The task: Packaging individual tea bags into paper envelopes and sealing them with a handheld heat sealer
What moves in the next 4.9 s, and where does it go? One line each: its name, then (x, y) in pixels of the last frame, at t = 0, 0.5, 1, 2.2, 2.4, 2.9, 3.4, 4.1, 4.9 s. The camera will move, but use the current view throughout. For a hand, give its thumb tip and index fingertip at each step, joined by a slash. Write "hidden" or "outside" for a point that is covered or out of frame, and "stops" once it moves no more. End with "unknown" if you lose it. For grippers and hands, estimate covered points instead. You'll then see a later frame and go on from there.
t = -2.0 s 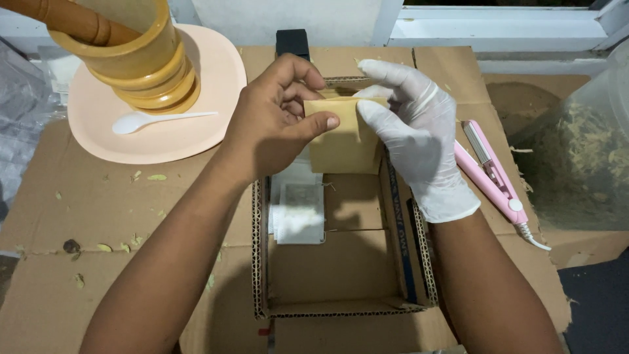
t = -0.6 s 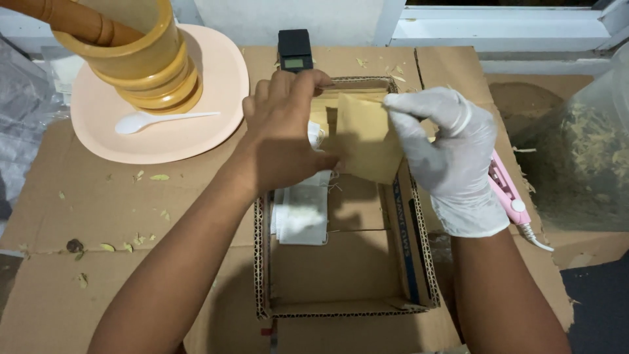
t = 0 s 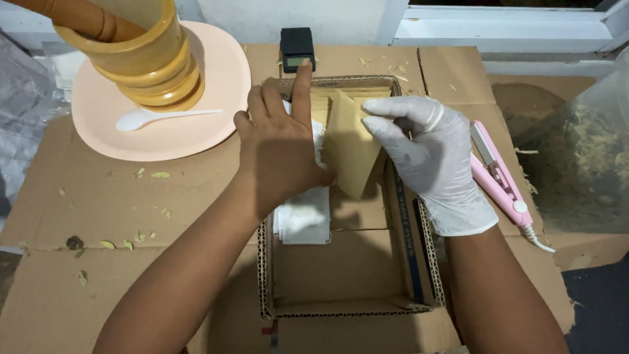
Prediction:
pink handheld heat sealer: (495, 177) (495, 177) (495, 177) (495, 177) (495, 177) (514, 171) (530, 167) (527, 157) (388, 91)
left hand: (344, 168)/(300, 63) (306, 148)/(305, 69) (308, 147)/(303, 73) (347, 182)/(352, 102) (357, 188)/(363, 95) (408, 181)/(434, 100) (503, 207)/(512, 174) (513, 152)/(517, 154) (337, 130)/(331, 88)
right hand: (367, 122)/(370, 108) (381, 118)/(379, 110) (377, 118)/(375, 114) (370, 135)/(373, 121) (373, 142)/(372, 113) (435, 158)/(448, 112) (509, 180)/(526, 146) (501, 181)/(532, 149) (398, 118)/(394, 67)

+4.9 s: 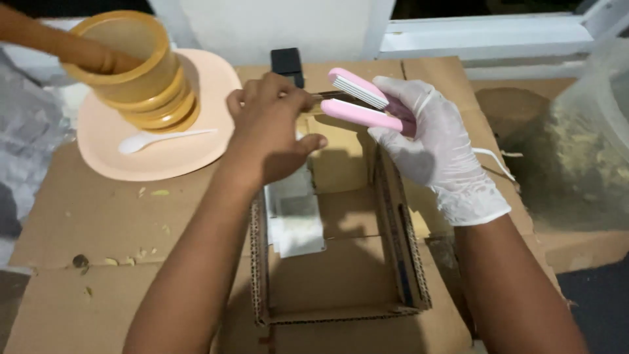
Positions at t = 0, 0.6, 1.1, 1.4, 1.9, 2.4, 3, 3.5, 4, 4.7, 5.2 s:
tan paper envelope: (340, 154) (341, 153) (338, 144) (330, 143) (341, 144) (338, 144) (339, 143) (337, 142) (338, 147) (338, 156) (340, 158)
pink handheld heat sealer: (368, 104) (375, 117) (362, 114) (348, 105) (354, 104) (347, 108) (349, 102) (348, 107) (350, 112) (350, 126) (352, 130)
left hand: (325, 142)/(318, 104) (319, 128)/(325, 131) (312, 119)/(302, 96) (304, 116)/(278, 96) (322, 142)/(306, 106) (316, 134)/(300, 106) (313, 134)/(299, 98) (309, 132)/(300, 100) (323, 145)/(309, 104) (340, 149)/(332, 123) (339, 152)/(335, 130)
right hand: (381, 128)/(374, 82) (373, 139)/(382, 97) (363, 133)/(367, 93) (349, 120)/(353, 86) (353, 114)/(361, 88) (346, 122)/(356, 86) (351, 118)/(350, 82) (349, 121)/(351, 89) (347, 120)/(346, 104) (355, 132)/(355, 118) (350, 138)/(353, 120)

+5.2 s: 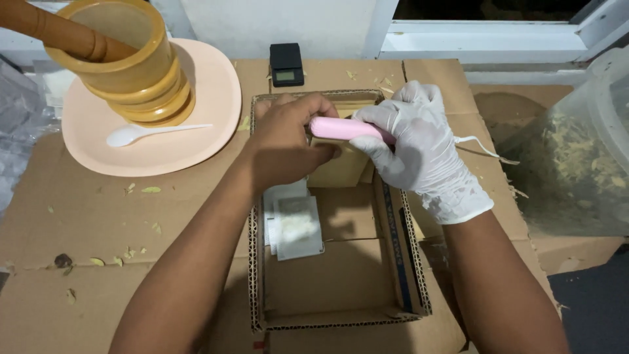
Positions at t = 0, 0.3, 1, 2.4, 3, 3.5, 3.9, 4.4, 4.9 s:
left hand: (340, 153)/(336, 130) (334, 150)/(334, 126) (338, 148)/(333, 124) (344, 145)/(333, 125) (349, 147)/(332, 130) (347, 150)/(330, 133) (348, 151)/(329, 133) (351, 151)/(331, 135) (348, 163)/(330, 112)
right hand: (352, 138)/(355, 120) (351, 137)/(352, 124) (349, 130)/(352, 125) (347, 133)/(357, 133) (348, 134)/(357, 135) (348, 135)/(357, 134) (345, 136)/(355, 134) (345, 137)/(363, 142) (347, 135)/(360, 138)

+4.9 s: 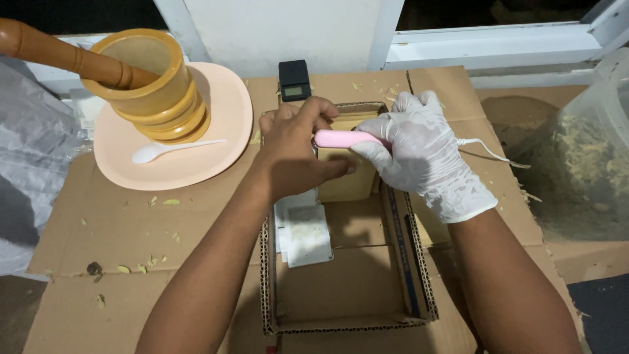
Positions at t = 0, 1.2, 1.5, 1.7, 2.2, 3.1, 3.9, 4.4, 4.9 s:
left hand: (352, 170)/(334, 123) (340, 167)/(336, 122) (342, 169)/(335, 117) (341, 169)/(336, 116) (347, 166)/(344, 125) (347, 164)/(341, 137) stops
right hand: (350, 144)/(363, 146) (353, 144)/(357, 133) (359, 146)/(355, 130) (354, 153)/(354, 140) (352, 147)/(367, 150) (350, 147)/(364, 150) stops

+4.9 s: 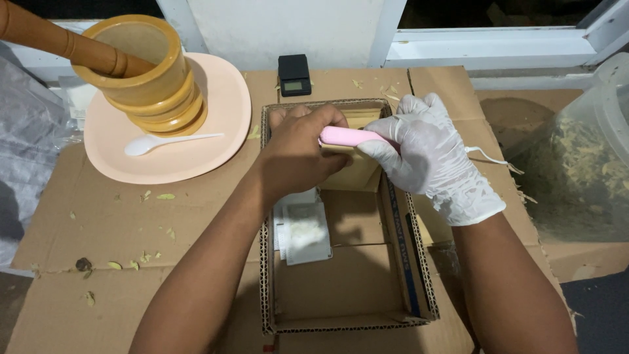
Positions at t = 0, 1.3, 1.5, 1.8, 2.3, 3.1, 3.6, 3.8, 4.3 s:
pink handheld heat sealer: (362, 138) (361, 139) (362, 138) (362, 139) (362, 138) (361, 139) (362, 138) (362, 138) (395, 111)
left hand: (351, 159)/(343, 137) (349, 161)/(343, 137) (351, 160)/(343, 137) (349, 161)/(343, 137) (350, 162)/(343, 137) (349, 162)/(344, 137) (350, 162)/(344, 137) (348, 161)/(343, 135) (351, 156)/(340, 119)
right hand: (356, 145)/(362, 147) (356, 145)/(365, 150) (357, 144)/(365, 151) (357, 146)/(363, 149) (359, 144)/(363, 146) (357, 145)/(362, 149) (358, 145)/(361, 148) (355, 147)/(361, 147) (394, 135)/(394, 99)

